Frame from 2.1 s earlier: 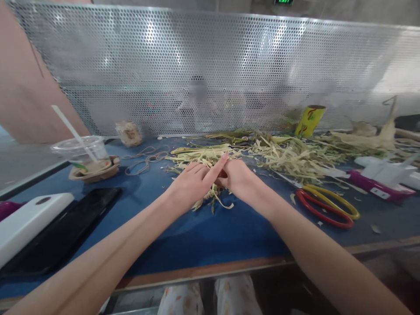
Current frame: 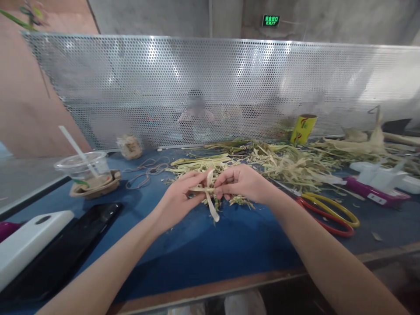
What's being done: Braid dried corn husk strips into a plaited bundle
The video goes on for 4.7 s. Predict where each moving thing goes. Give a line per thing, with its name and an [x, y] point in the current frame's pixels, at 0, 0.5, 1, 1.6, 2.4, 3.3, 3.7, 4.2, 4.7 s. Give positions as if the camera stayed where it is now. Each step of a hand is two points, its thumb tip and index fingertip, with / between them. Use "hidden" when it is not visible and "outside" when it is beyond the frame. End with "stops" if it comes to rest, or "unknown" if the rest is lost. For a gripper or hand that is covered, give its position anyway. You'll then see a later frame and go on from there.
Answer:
braided corn husk bundle: [209, 193] [212, 196] [215, 198] [205, 187] [204, 194] [187, 178] [160, 167] [134, 163] [167, 180]
left hand: [206, 191]/[217, 175] [209, 197]/[205, 160] [215, 202]/[194, 153] [205, 184]/[179, 147] [205, 184]/[180, 153] [181, 171]/[162, 144] [157, 159]/[128, 144] [126, 156]/[68, 138] [161, 173]/[137, 146]
right hand: [213, 194]/[215, 195] [210, 195]/[217, 198] [211, 203]/[215, 202] [207, 183]/[206, 183] [201, 195]/[207, 195] [207, 173]/[202, 186] [205, 195]/[199, 194] [189, 200]/[189, 204] [192, 178]/[195, 180]

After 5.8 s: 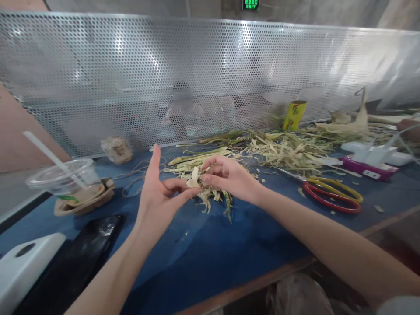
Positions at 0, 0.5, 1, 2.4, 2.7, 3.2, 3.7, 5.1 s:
braided corn husk bundle: [201, 188] [191, 183] [187, 184] [187, 186] [188, 184] [193, 187] [202, 190] [202, 193]
left hand: [201, 188]/[155, 149] [195, 187]/[185, 175] [192, 188]/[185, 178] [194, 185]/[186, 181] [193, 185]/[178, 179] [193, 182]/[169, 169] [197, 184]/[170, 163] [198, 184]/[180, 175]
right hand: [200, 180]/[204, 172] [192, 191]/[195, 185] [192, 204]/[191, 199] [198, 207]/[194, 203] [198, 196]/[193, 196] [202, 187]/[200, 192] [205, 184]/[205, 189] [201, 198]/[199, 189]

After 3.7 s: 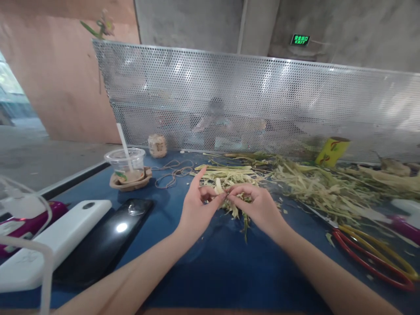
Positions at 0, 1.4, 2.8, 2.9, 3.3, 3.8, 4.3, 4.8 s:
braided corn husk bundle: [227, 200] [226, 204] [234, 206] [236, 206] [235, 209] [238, 209] [237, 210] [237, 221]
left hand: [225, 193]/[204, 168] [225, 194]/[208, 181] [228, 192]/[196, 168] [229, 193]/[198, 167] [227, 194]/[202, 171] [230, 196]/[207, 172] [232, 197]/[205, 168] [233, 204]/[211, 167]
right hand: [231, 196]/[231, 200] [225, 207]/[225, 199] [236, 193]/[233, 194] [237, 196]/[233, 196] [232, 206]/[229, 194] [240, 202]/[231, 201] [242, 201]/[237, 202] [238, 211]/[239, 213]

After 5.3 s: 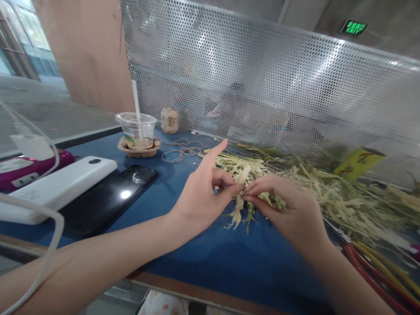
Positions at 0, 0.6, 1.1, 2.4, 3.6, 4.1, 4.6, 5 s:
braided corn husk bundle: [240, 201] [240, 199] [245, 199] [248, 204] [245, 202] [245, 205] [246, 203] [246, 201]
left hand: [240, 186]/[225, 141] [242, 183]/[220, 139] [245, 180]/[218, 137] [248, 185]/[222, 141] stops
right hand: [251, 194]/[251, 198] [254, 199]/[243, 195] [260, 190]/[253, 186] [259, 195]/[254, 196] [256, 198]/[256, 187] [256, 199]/[252, 188] [255, 203]/[254, 186] [255, 203]/[249, 198]

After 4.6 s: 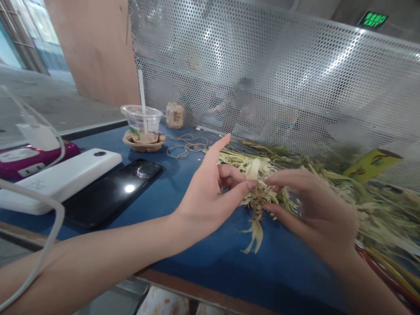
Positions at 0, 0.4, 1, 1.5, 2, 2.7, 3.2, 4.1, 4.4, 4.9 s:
braided corn husk bundle: [257, 203] [257, 201] [257, 193] [261, 195] [257, 198] [254, 206] [257, 210] [259, 214] stops
left hand: [257, 182]/[229, 137] [258, 182]/[231, 137] [257, 181]/[226, 128] [263, 187]/[245, 135] [257, 180]/[240, 143] [253, 190]/[240, 147] [255, 193]/[247, 151] [259, 203]/[258, 163] [260, 202]/[257, 161] [258, 201]/[254, 158]
right hand: [266, 203]/[267, 184] [266, 203]/[262, 197] [270, 195]/[266, 191] [268, 193]/[266, 191] [274, 195]/[264, 187] [264, 194]/[266, 199] [263, 193]/[266, 207] [268, 202]/[269, 214] [277, 196]/[269, 195] [270, 211]/[266, 209]

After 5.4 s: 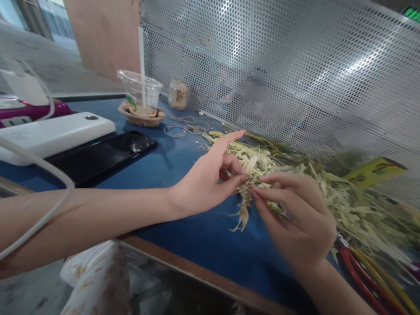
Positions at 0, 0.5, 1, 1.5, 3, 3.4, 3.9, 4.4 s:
braided corn husk bundle: [246, 192] [251, 182] [255, 184] [249, 195] [256, 185] [260, 197] [253, 195] [249, 196]
left hand: [249, 180]/[248, 134] [251, 177]/[249, 136] [248, 183]/[272, 145] [255, 180]/[251, 150] [257, 182]/[255, 144] [265, 186]/[257, 152] [258, 178]/[247, 147] [252, 181]/[243, 148]
right hand: [258, 192]/[256, 196] [261, 183]/[261, 186] [264, 188]/[261, 187] [263, 186]/[265, 192] [272, 183]/[266, 182] [270, 186]/[270, 184] [265, 191]/[256, 186] [258, 191]/[252, 191]

